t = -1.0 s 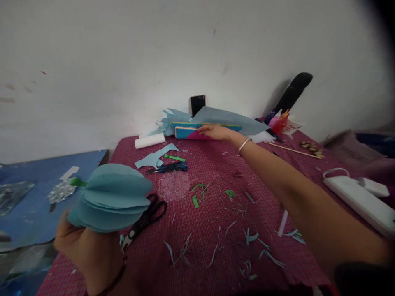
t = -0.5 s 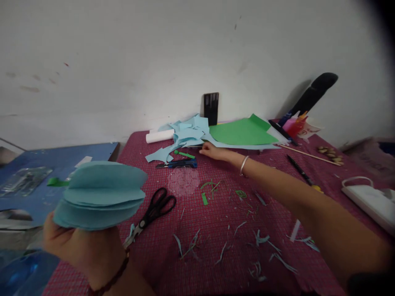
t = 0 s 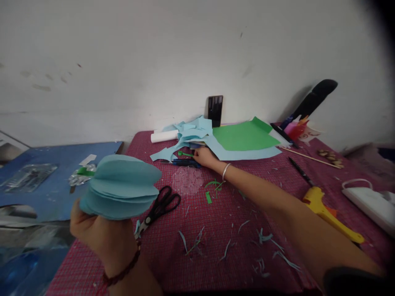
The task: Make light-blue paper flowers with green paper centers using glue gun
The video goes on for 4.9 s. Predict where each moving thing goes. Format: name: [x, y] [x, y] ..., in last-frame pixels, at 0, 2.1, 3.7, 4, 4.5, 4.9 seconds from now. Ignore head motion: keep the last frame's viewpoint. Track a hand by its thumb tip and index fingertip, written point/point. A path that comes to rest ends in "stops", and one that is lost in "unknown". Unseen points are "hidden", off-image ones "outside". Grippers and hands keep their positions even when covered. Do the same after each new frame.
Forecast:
light-blue folded paper flower: [120, 187] hidden [249, 266] [249, 266] [252, 270] [251, 271]
black-handled scissors: [154, 212] [282, 183] outside outside [349, 267] [347, 275]
right hand: [191, 156]/[192, 152] [268, 187]/[258, 166] [384, 243]/[328, 230] [344, 291]/[316, 265] outside outside

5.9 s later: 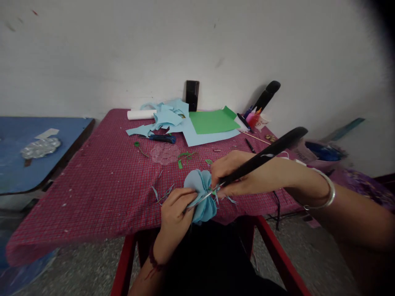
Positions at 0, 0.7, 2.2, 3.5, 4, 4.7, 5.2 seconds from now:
black-handled scissors: [242, 171] [238, 170] [243, 165] [241, 156] [247, 157] [251, 161] [243, 157]
left hand: [193, 200]/[199, 197] [202, 205]/[198, 201] [192, 196]/[197, 195] [192, 190]/[200, 185] [193, 193]/[201, 189] [194, 193]/[197, 193] [183, 188]/[188, 192]
right hand: [217, 197]/[214, 195] [216, 193]/[214, 193] [214, 184]/[217, 187] [217, 174]/[221, 177] [221, 173]/[226, 177] [225, 178]/[226, 181] [220, 175]/[223, 177]

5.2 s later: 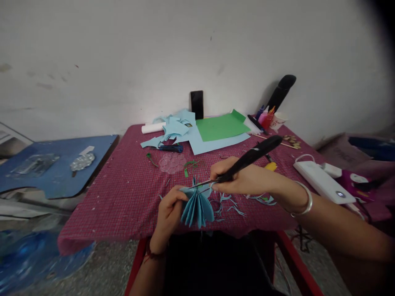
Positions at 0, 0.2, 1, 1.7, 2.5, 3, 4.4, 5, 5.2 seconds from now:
light-blue folded paper flower: [197, 205] [198, 205] [199, 204] [202, 204] [205, 206] [214, 208] [207, 207] [195, 206] [194, 206]
black-handled scissors: [237, 168] [234, 169] [234, 176] [242, 179] [271, 240] [300, 239] [289, 257] [260, 268] [256, 269]
left hand: [183, 197]/[188, 202] [184, 202]/[190, 199] [189, 218]/[191, 205] [194, 207]/[198, 207] [202, 221]/[209, 221] [225, 232]/[231, 232] [212, 228]/[215, 228] [195, 220]/[195, 224] [191, 219]/[194, 225]
right hand: [214, 187]/[217, 189] [213, 189]/[217, 190] [212, 194]/[215, 195] [216, 196]/[216, 198] [237, 224]/[234, 227] [261, 230]/[255, 233] [241, 240]/[242, 240] [218, 255]/[217, 247] [217, 260]/[215, 250]

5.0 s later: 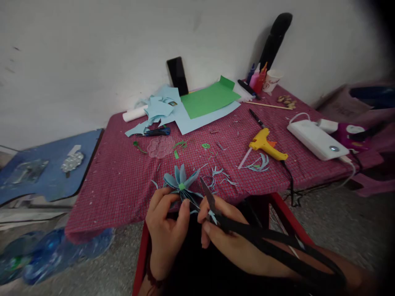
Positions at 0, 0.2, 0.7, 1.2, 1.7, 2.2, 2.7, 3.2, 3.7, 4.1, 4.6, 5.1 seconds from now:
light-blue folded paper flower: [181, 186] [180, 186] [184, 188] [187, 187] [189, 185] [189, 184] [190, 184] [190, 183] [188, 184] [187, 184] [190, 182] [183, 184]
black-handled scissors: [244, 231] [240, 232] [246, 239] [252, 243] [252, 239] [254, 238] [255, 237] [258, 224] [254, 235] [254, 237] [254, 234] [243, 193]
left hand: [182, 198]/[183, 202] [178, 198]/[182, 203] [183, 200]/[187, 204] [187, 198]/[192, 206] [192, 197]/[198, 205] [190, 196]/[197, 205] [195, 198]/[199, 202] [199, 198]/[197, 200] [192, 200]/[195, 203] [191, 199]/[194, 203] [195, 200]/[198, 203] [179, 192]/[183, 195]
right hand: [204, 227]/[202, 219] [204, 231]/[201, 222] [208, 230]/[206, 224] [215, 228]/[211, 222] [217, 224]/[214, 220] [215, 221]/[214, 216] [216, 218]/[213, 214] [218, 209]/[217, 209] [213, 216]/[211, 213] [212, 218]/[210, 214] [214, 217]/[214, 214] [205, 196]/[204, 192]

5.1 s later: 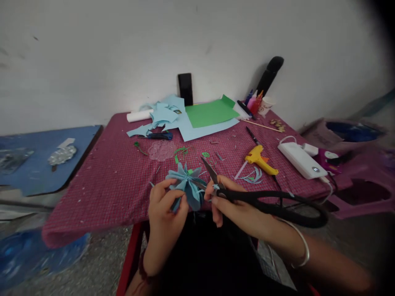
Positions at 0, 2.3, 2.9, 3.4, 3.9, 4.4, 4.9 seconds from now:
light-blue folded paper flower: [186, 186] [180, 186] [189, 183] [189, 185] [188, 187] [181, 186] [177, 150]
black-handled scissors: [244, 197] [224, 183] [236, 187] [237, 174] [253, 172] [225, 159] [228, 145]
left hand: [181, 194]/[185, 197] [170, 199]/[177, 196] [183, 198]/[187, 201] [184, 200]/[191, 200] [178, 198]/[185, 200] [167, 182]/[168, 187] [164, 149]/[165, 152]
right hand: [208, 197]/[207, 194] [206, 186]/[208, 189] [221, 187]/[224, 194] [221, 177]/[221, 181] [229, 172]/[225, 170] [227, 154]/[218, 151] [230, 143]/[222, 141]

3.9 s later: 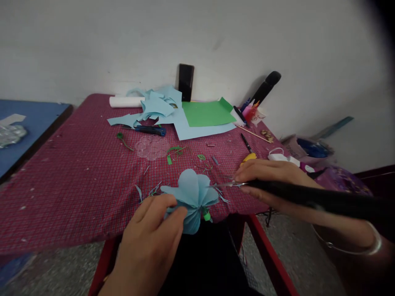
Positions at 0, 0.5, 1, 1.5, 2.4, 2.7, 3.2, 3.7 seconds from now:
light-blue folded paper flower: [191, 199] [181, 195] [177, 151] [175, 152] [173, 151] [173, 151] [169, 150] [169, 150]
black-handled scissors: [275, 189] [221, 164] [224, 150] [224, 143] stops
left hand: [179, 215]/[188, 216] [163, 190]/[164, 197] [161, 147]/[162, 152] [161, 152]/[165, 155] [155, 149]/[160, 151] [156, 149]/[160, 151] [152, 145]/[157, 149] [152, 147]/[155, 152]
right hand: [243, 186]/[237, 181] [223, 158]/[214, 155] [226, 147]/[218, 144] [195, 151]/[196, 150] [191, 152]/[191, 157] [190, 153]/[189, 157] [190, 150]/[187, 152] [192, 154]/[190, 156]

